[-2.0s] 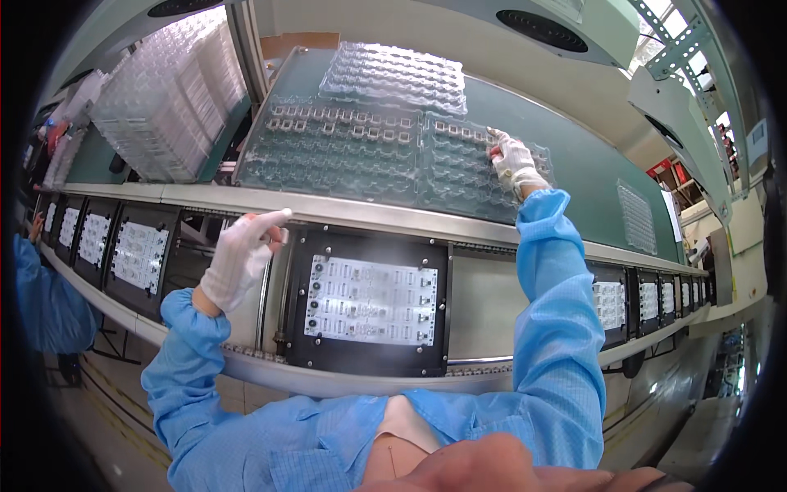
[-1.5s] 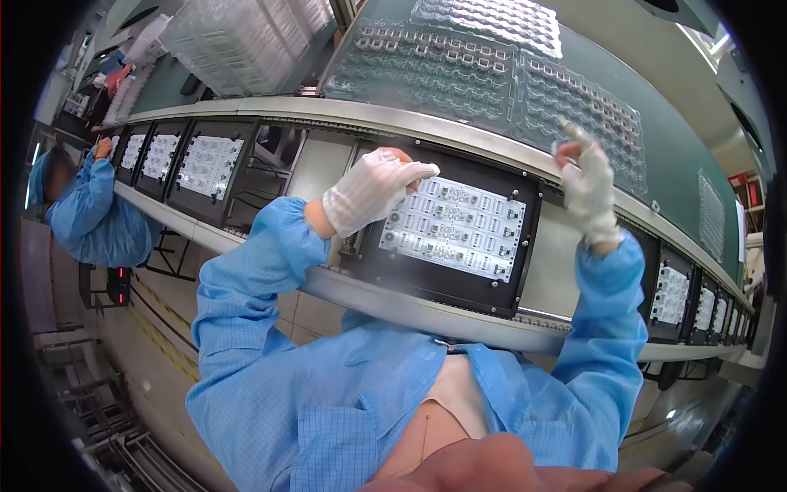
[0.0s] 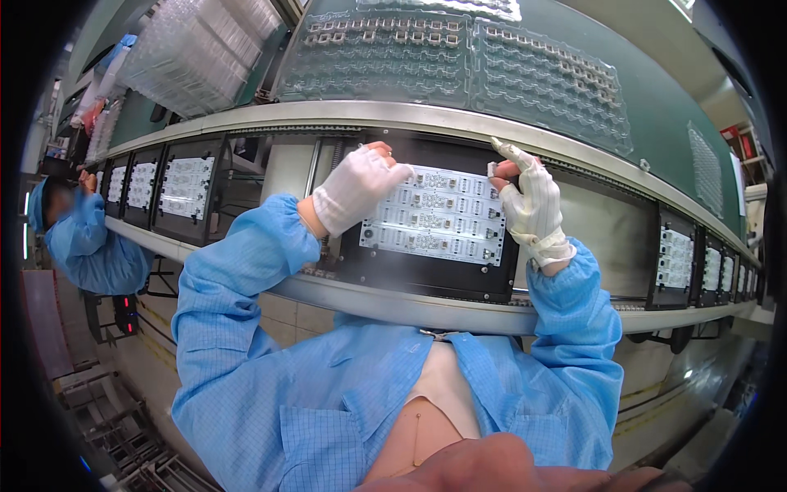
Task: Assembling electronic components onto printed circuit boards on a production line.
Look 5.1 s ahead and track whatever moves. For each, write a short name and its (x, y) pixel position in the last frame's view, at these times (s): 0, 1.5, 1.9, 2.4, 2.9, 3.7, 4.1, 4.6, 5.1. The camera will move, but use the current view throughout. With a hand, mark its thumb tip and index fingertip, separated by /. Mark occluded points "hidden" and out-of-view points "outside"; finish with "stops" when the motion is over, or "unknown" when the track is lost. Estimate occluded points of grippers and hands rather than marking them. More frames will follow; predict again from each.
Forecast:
small metal connector: (492, 169) (496, 207) stops
small metal connector: hidden hidden (364, 42) (364, 48) hidden hidden (406, 201) (415, 201) (415, 201)
small metal connector: hidden hidden hidden (565, 70) (526, 118) (522, 159) (508, 214) (506, 212) hidden
left hand: (390, 177)/(407, 167) (359, 65)/(371, 49) (357, 38)/(380, 29) (362, 55)/(383, 34) (395, 198)/(419, 182) (401, 199)/(427, 187) (404, 184)/(418, 166) (399, 178)/(417, 163) (397, 111)/(410, 98)
right hand: (503, 181)/(501, 142) (516, 206)/(496, 176) (578, 130)/(568, 103) (567, 68)/(560, 49) (540, 127)/(525, 84) (523, 164)/(520, 120) (523, 215)/(502, 166) (531, 216)/(499, 175) (531, 220)/(510, 191)

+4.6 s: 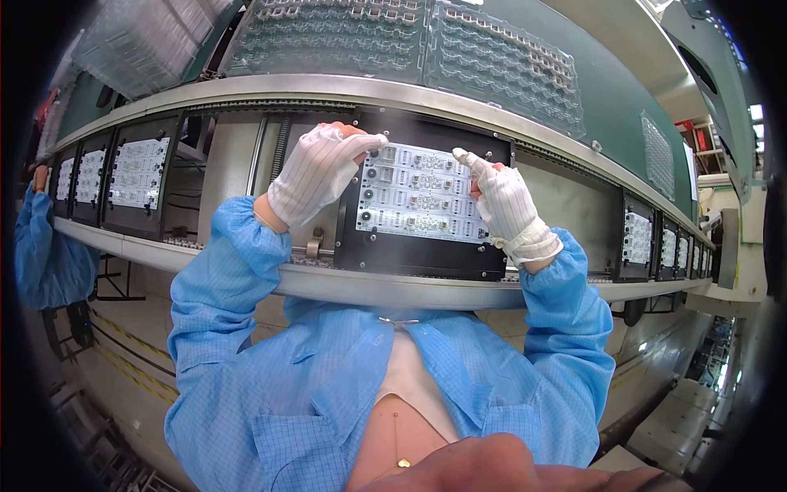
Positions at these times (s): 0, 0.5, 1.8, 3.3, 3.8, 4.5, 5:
small metal connector: (472, 184) hidden hidden (431, 175) stops
small metal connector: hidden hidden (364, 126) hidden hidden hidden (343, 184)
small metal connector: hidden hidden (535, 84) (470, 123) (464, 124) (438, 197) (413, 194)
left hand: (359, 153)/(379, 138) (359, 88)/(373, 75) (367, 133)/(387, 105) (328, 183)/(349, 165) (334, 188)/(355, 174) (349, 183)/(367, 171) (349, 143)/(367, 127)
right hand: (488, 192)/(459, 152) (488, 196)/(468, 168) (540, 89)/(542, 65) (465, 123)/(476, 101) (459, 127)/(470, 106) (464, 189)/(458, 139) (465, 200)/(439, 163)

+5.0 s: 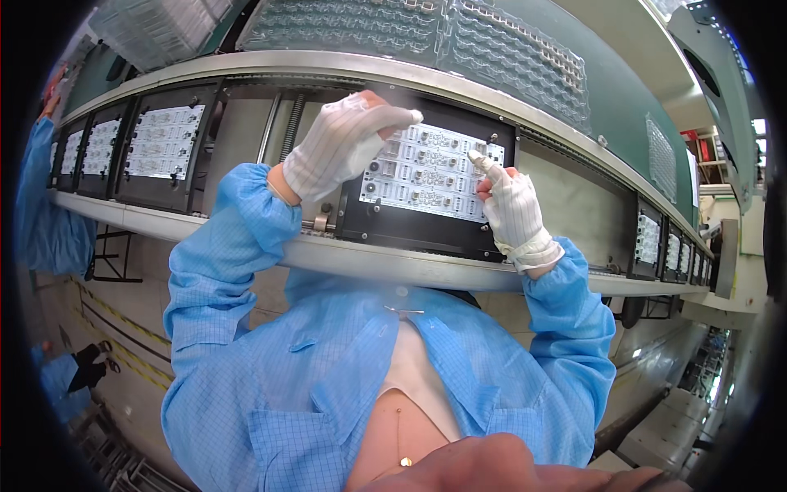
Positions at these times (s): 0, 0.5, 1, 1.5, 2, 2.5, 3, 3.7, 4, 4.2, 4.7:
small metal connector: hidden hidden hidden hidden (358, 16) (375, 208) (370, 204) (364, 199) stops
small metal connector: hidden hidden hidden hidden hidden (548, 81) (499, 128) (491, 136) (491, 162) (488, 168) (474, 183)
left hand: (391, 132)/(412, 118) (387, 140)/(407, 128) (384, 141)/(400, 126) outside (345, 17)/(372, 1) (366, 209)/(400, 187) (352, 203)/(379, 186) (348, 211)/(361, 158) (356, 207)/(388, 175) (352, 201)/(384, 176) (343, 202)/(374, 190)
right hand: (494, 197)/(473, 159) (501, 203)/(479, 172) (491, 195)/(469, 171) (503, 199)/(482, 167) (560, 91)/(558, 76) (559, 90)/(556, 56) (512, 140)/(507, 101) (505, 147)/(505, 115) (500, 171)/(500, 136) (496, 178)/(495, 143) (483, 193)/(483, 160)

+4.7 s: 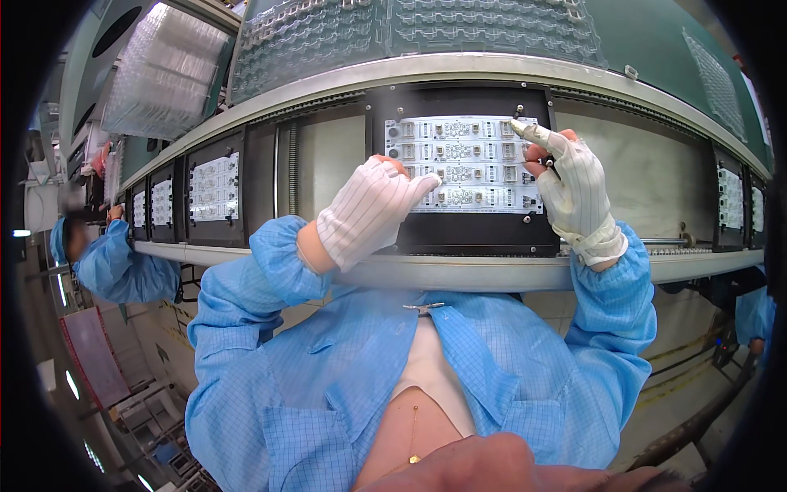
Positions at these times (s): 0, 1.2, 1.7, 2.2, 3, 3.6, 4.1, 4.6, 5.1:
black pallet with white circuit boards: (214, 188) (214, 188) (214, 188) (214, 188) (214, 188) (214, 188) (214, 188) (230, 180) (268, 182)
black pallet with white circuit boards: (161, 203) (161, 203) (161, 203) (161, 203) (161, 203) (187, 179) (189, 179) (184, 186) (205, 185)
small metal connector: (526, 156) (518, 181) (549, 177) (566, 194) hidden hidden hidden (559, 163) hidden
left hand: (404, 198)/(430, 181) (421, 195)/(442, 182) (451, 180)/(467, 168) (445, 181)/(459, 157) (306, 154)/(291, 142) (213, 189)/(205, 193) (221, 184)/(215, 188) (209, 197)/(206, 199) (257, 189)/(248, 184)
right hand: (540, 165)/(528, 130) (536, 180)/(518, 132) (565, 187)/(542, 142) (580, 199)/(551, 158) (626, 170)/(616, 139) (636, 137)/(633, 107) (625, 125)/(626, 105) (601, 128)/(605, 110) (612, 138)/(614, 119)

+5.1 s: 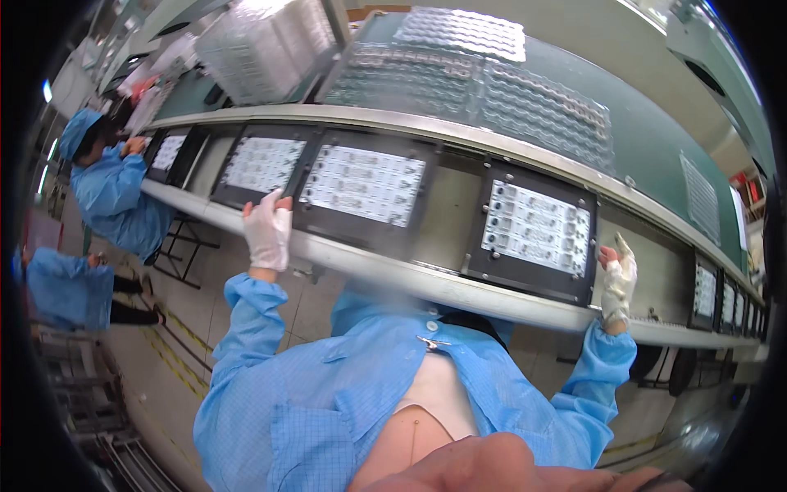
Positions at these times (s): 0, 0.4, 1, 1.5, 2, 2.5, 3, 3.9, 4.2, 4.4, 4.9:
black pallet with white circuit boards: (537, 229) (548, 220) (565, 229) stops
black pallet with white circuit boards: (363, 184) (389, 191) (437, 181) stops
black pallet with white circuit boards: (263, 165) (285, 166) (318, 147) stops
black pallet with white circuit boards: (168, 153) (168, 153) (168, 153) (198, 142) (209, 158) (235, 155) (221, 152) (248, 126) stops
left hand: (288, 200)/(282, 191) (344, 202)/(334, 189) (350, 173)/(343, 158) (230, 157)/(215, 163) (231, 179)/(224, 184) (242, 179)/(238, 181) (217, 167)/(215, 169) (229, 207)/(227, 202) (265, 188)/(264, 186) (282, 164)/(279, 162) (252, 183)/(252, 184)
right hand: (613, 252)/(618, 237) (620, 232)/(623, 221) (628, 226)/(628, 223) (663, 243)/(660, 242) (652, 258)/(646, 255) (610, 252)/(605, 246) (615, 354)/(631, 352) (426, 323)/(428, 321) (426, 295)/(427, 294) (430, 279)/(431, 278) (450, 263)/(449, 265)

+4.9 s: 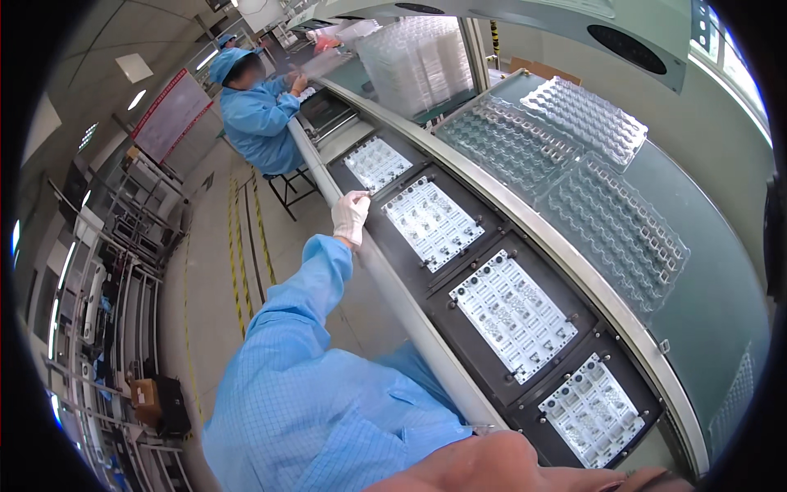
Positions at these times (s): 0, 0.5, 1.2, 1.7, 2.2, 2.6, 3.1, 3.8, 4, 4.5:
left hand: (366, 196)/(366, 196) (379, 180)/(379, 180) (358, 164)/(360, 162) (338, 167)/(338, 156) (515, 324)/(549, 328) (548, 355)/(587, 362) (567, 374)/(586, 370) (551, 398)/(580, 406) (552, 404)/(579, 407) (545, 421)/(570, 424)
right hand: (508, 350)/(506, 352) (540, 382)/(537, 384) outside (649, 421)/(663, 406) (627, 427)/(634, 403) (623, 409)/(627, 385) (606, 416)/(612, 394) (605, 439)/(613, 417) (591, 451)/(600, 427) (582, 470)/(589, 445)

